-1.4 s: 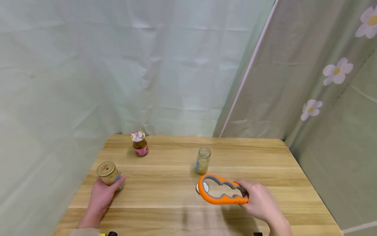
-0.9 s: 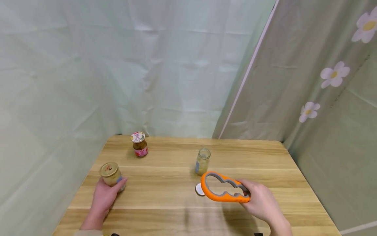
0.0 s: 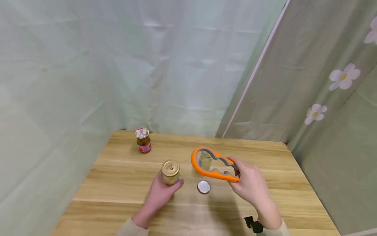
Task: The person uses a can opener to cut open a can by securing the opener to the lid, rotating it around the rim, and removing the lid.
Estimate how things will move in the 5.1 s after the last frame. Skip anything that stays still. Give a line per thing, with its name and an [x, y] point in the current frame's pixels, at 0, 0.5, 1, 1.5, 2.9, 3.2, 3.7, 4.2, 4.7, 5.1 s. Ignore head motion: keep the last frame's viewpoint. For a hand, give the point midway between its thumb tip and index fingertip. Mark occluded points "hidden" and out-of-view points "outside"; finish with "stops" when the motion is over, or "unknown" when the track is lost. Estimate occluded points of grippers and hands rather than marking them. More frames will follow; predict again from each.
orange and grey jar opener: [215, 165] [200, 166] [193, 171] [191, 172] stops
blue-labelled glass jar with yellow contents: [171, 175] [191, 177] [195, 180] stops
gold metal lid with white underside: [171, 168] [192, 169] [197, 172] stops
left hand: [172, 176] [192, 179] [197, 181] [196, 182] [193, 183] [194, 182] stops
right hand: [221, 168] [209, 167] [202, 170] [205, 170] [204, 180] stops

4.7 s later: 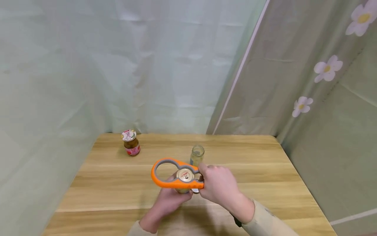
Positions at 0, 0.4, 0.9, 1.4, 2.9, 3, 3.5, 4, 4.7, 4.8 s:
orange and grey jar opener: [178, 174] [179, 175] [180, 179] [180, 180] [182, 185] [181, 184] [182, 183] [184, 183] stops
blue-labelled glass jar with yellow contents: [184, 184] [184, 184] [185, 188] [186, 187] [187, 191] [187, 191] [188, 190] [183, 187] stops
gold metal lid with white underside: [186, 175] [185, 175] [187, 179] [187, 179] [189, 183] [189, 183] [189, 182] [191, 182] stops
left hand: [186, 185] [187, 184] [189, 191] [190, 189] [191, 191] [190, 191] [191, 191] [189, 189] [189, 185] [187, 185]

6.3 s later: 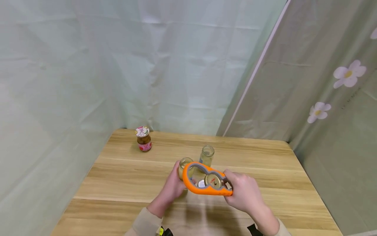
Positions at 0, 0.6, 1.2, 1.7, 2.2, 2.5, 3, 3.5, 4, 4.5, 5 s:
orange and grey jar opener: [208, 180] [207, 182] [208, 182] [206, 183] [206, 184] [206, 184] [205, 183] [203, 182] [201, 181] [200, 177] [198, 180]
blue-labelled glass jar with yellow contents: [186, 170] [183, 160] [184, 155] stops
gold metal lid with white underside: [214, 182] [212, 183] [213, 183] [212, 184] [211, 185] [212, 185] [210, 184] [209, 184] [207, 182] [206, 177] [204, 179]
left hand: [186, 172] [181, 162] [182, 156] [184, 154] [183, 154] [183, 154] [182, 156] [174, 155] [161, 157] [186, 168] [194, 174]
right hand: [220, 188] [220, 189] [221, 189] [220, 190] [218, 192] [218, 191] [218, 190] [216, 190] [216, 187] [215, 179] [213, 179]

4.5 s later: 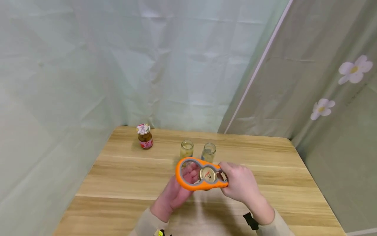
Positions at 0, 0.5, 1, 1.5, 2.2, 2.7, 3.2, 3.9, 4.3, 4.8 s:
orange and grey jar opener: [202, 175] [200, 178] [199, 182] [198, 183] [200, 180] [202, 181] [207, 179] stops
gold metal lid with white underside: [208, 175] [206, 177] [205, 181] [204, 182] [205, 179] [187, 166] [181, 170] [184, 177] stops
left hand: [188, 166] [196, 173] [198, 175] [199, 177] [197, 177] [182, 165] [178, 168] [183, 178] stops

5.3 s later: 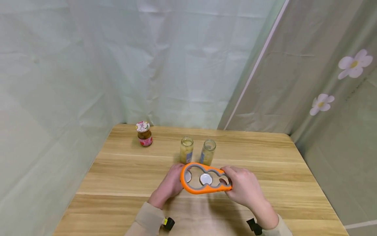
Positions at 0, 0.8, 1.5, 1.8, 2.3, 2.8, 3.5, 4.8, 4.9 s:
left hand: [183, 175] [183, 172] [177, 166] [162, 153] [139, 147] [138, 133] [141, 133] [139, 135] [139, 136]

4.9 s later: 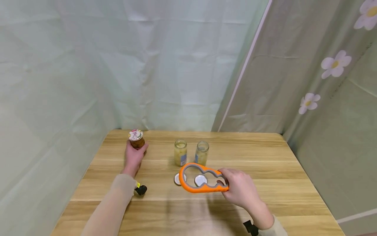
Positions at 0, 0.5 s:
left hand: [134, 140] [139, 146]

